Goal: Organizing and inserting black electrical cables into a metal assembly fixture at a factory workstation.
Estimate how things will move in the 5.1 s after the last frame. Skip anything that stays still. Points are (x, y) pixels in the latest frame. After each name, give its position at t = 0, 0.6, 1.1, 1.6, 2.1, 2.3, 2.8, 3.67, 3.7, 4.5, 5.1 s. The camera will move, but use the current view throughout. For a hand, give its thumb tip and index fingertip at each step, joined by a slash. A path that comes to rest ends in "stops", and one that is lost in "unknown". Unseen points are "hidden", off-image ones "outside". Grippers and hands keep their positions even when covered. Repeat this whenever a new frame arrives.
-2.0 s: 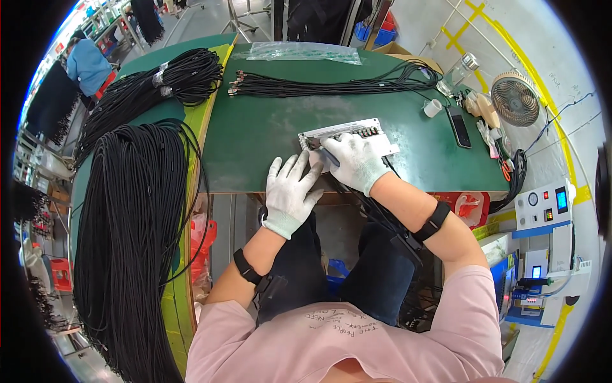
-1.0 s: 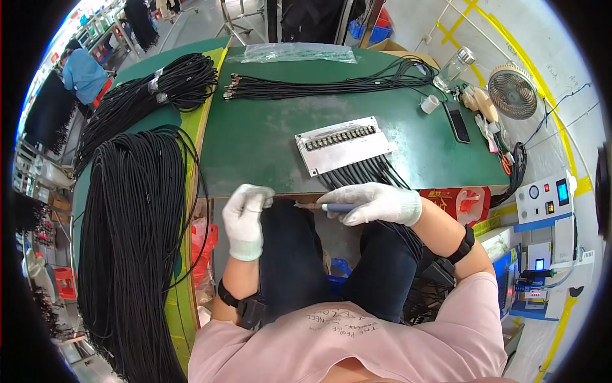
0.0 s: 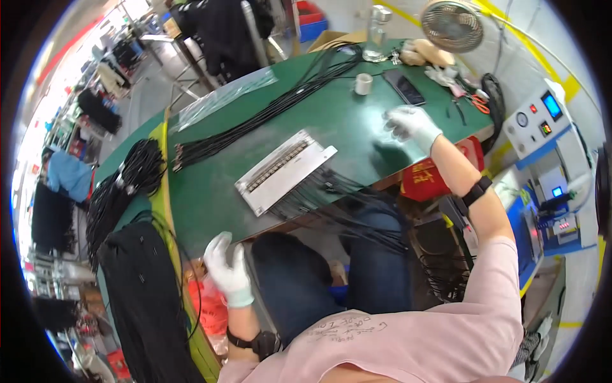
metal cable fixture with sliding cover: (284, 172) (294, 170) (268, 189) (278, 187) stops
bundle of black cables with connectors: (330, 201) (330, 201) (345, 204) (332, 204) (335, 193) (318, 218) (358, 236) (340, 251) (337, 252) (261, 126) (253, 114)
left hand: (235, 248)/(229, 240) (282, 226)/(262, 200) (176, 263)/(171, 246) (270, 218)/(244, 184) (272, 214)/(251, 183) (254, 221)/(238, 192) (259, 226)/(243, 189) (319, 206)/(340, 221) (305, 195)/(327, 213) (167, 160)/(180, 160) (183, 179)/(184, 192)
right hand: (387, 113)/(388, 114) (327, 141)/(333, 146) (378, 191)/(371, 183) (343, 216)/(321, 202) (320, 202)/(308, 212) (311, 227)/(300, 234) (354, 275)/(333, 274) (348, 274)/(344, 261) (357, 262)/(356, 249) (315, 104)/(311, 80) (400, 94)/(416, 77)

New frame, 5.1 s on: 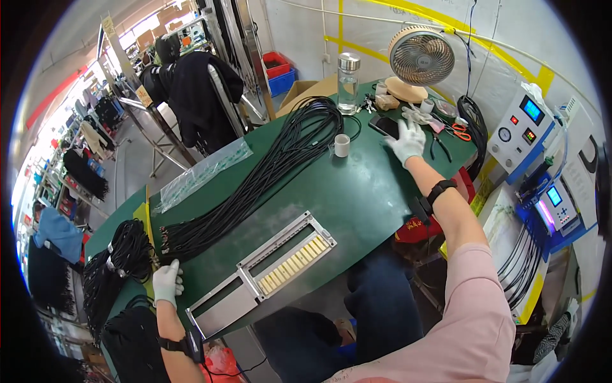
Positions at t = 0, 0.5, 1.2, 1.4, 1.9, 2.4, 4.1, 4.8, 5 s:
metal cable fixture with sliding cover: (269, 271) (269, 271) (269, 271) (255, 279) (253, 274) (260, 270) (255, 270) stops
black smartphone: (386, 127) (392, 131) (402, 137) stops
small white plastic cup: (341, 146) (371, 134) (380, 141) stops
left hand: (174, 258)/(177, 271) (235, 319)/(218, 289) (225, 254)/(215, 243) (234, 308)/(226, 296) outside (125, 378)/(105, 356) (110, 353)/(109, 344) stops
right hand: (382, 141)/(395, 119) (368, 140)/(377, 117) (326, 244)/(318, 219) (297, 247)/(282, 231) (274, 220)/(267, 203) (285, 216)/(280, 203) unknown

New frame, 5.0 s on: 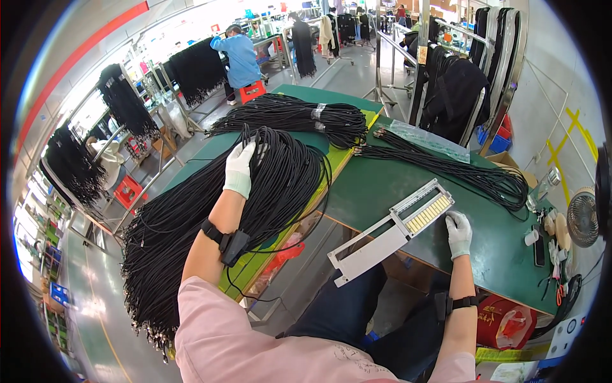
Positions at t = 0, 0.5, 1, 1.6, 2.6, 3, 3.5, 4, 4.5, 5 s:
metal cable fixture with sliding cover: (401, 225) (401, 225) (401, 225) (397, 222) (432, 208) stops
bundle of black cables with connectors: hidden hidden (254, 137) (222, 155) (281, 219) (223, 264) (266, 187) (290, 206) (457, 216) (481, 256)
left hand: (252, 143)/(257, 138) (252, 143)/(257, 139) (265, 147)/(265, 140) (216, 141)/(222, 140) (250, 235)/(239, 212) (233, 222)/(228, 212) (129, 195)/(127, 191) (156, 181)/(155, 178) (303, 140)/(309, 134) (412, 228)/(416, 222)
right hand: (448, 219)/(448, 215) (448, 219)/(448, 215) (449, 218)/(449, 214) (449, 212)/(449, 208) (272, 234)/(266, 234) (239, 326)/(240, 303) (422, 272)/(384, 276) (442, 231)/(427, 233) (517, 255)/(514, 258) (531, 277)/(548, 278)

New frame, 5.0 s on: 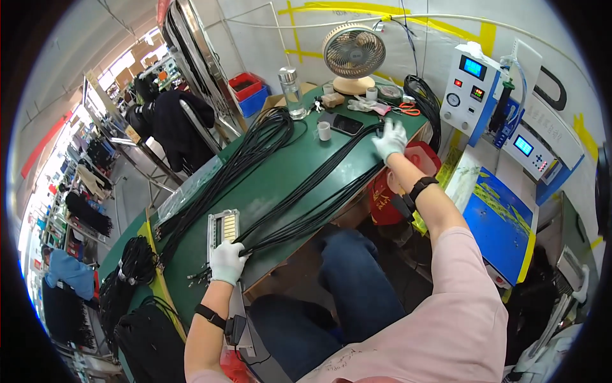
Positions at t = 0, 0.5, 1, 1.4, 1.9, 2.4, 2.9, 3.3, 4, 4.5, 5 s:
metal cable fixture with sliding cover: (225, 244) (225, 244) (225, 244) (225, 244) (225, 244) (225, 244) (227, 273) (238, 272) (247, 272) (250, 279) (241, 277)
bundle of black cables with connectors: (311, 196) (313, 190) (312, 186) (311, 181) (325, 177) (325, 177) (321, 177) (326, 177) (322, 183) (322, 175) (323, 178)
left hand: (246, 256)/(242, 250) (246, 250)/(241, 244) (250, 251)/(241, 248) (250, 247)/(240, 246) (251, 241)/(246, 236) (228, 251)/(223, 245) (216, 306)/(204, 297) (234, 307)/(220, 293) (254, 305)/(231, 290) (244, 308)/(225, 294) (193, 262)/(183, 256)
right hand: (371, 139)/(386, 119) (311, 224)/(304, 207) (360, 164)/(371, 142) (353, 160)/(365, 136) (260, 242)/(253, 229) (257, 236)/(256, 229) (256, 236)/(253, 230) (259, 234)/(256, 228) (266, 227)/(263, 222) (250, 230)/(248, 223) (257, 238)/(253, 230)

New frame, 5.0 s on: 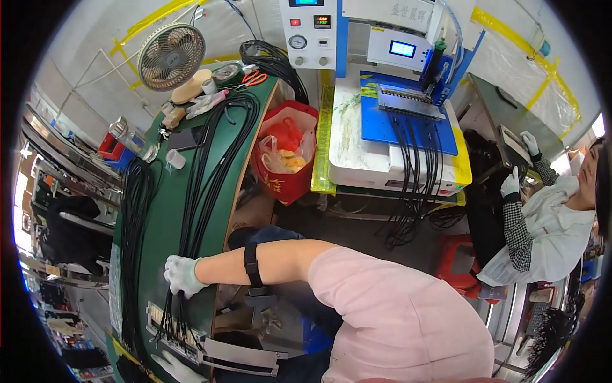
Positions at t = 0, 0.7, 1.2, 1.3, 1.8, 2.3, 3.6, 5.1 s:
bundle of black cables with connectors: (203, 206) (202, 203) (202, 202) (203, 203) (205, 202) (210, 213) (197, 224) (197, 224)
left hand: (165, 352)/(156, 352) (163, 347)/(152, 343) (165, 346)/(155, 340) (164, 347)/(154, 340) (167, 345)/(156, 339) (173, 339)/(161, 334) (181, 345)/(176, 341) (192, 355)/(186, 350)
right hand: (190, 298)/(182, 293) (191, 302)/(184, 290) (188, 311)/(170, 293) (192, 318)/(167, 300) (199, 325)/(183, 310) (176, 306)/(169, 295) (194, 311)/(189, 306) (201, 358)/(193, 348)

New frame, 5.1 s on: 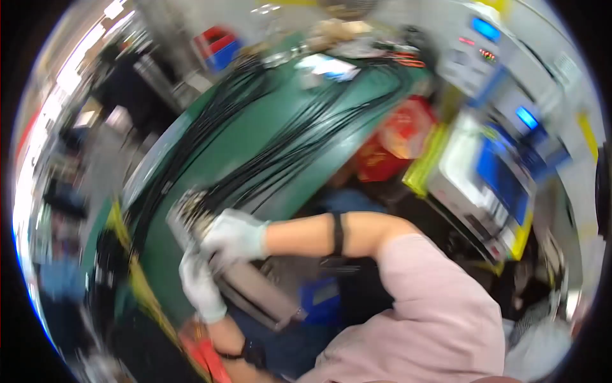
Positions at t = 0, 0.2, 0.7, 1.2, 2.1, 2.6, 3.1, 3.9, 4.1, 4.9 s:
left hand: (199, 269)/(194, 261) (217, 259)/(212, 260) (216, 257)/(214, 264) (216, 257)/(211, 263) (199, 261)/(198, 257) (238, 256)/(231, 248) (213, 252)/(209, 252) (206, 254)/(201, 256) (197, 256)/(196, 255) (199, 258)/(199, 252)
right hand: (212, 278)/(208, 264) (227, 269)/(222, 256) (227, 258)/(221, 249) (224, 261)/(229, 258) (237, 238)/(235, 234) (235, 214)/(231, 207) (226, 242)/(224, 236) (235, 235)/(232, 230) stops

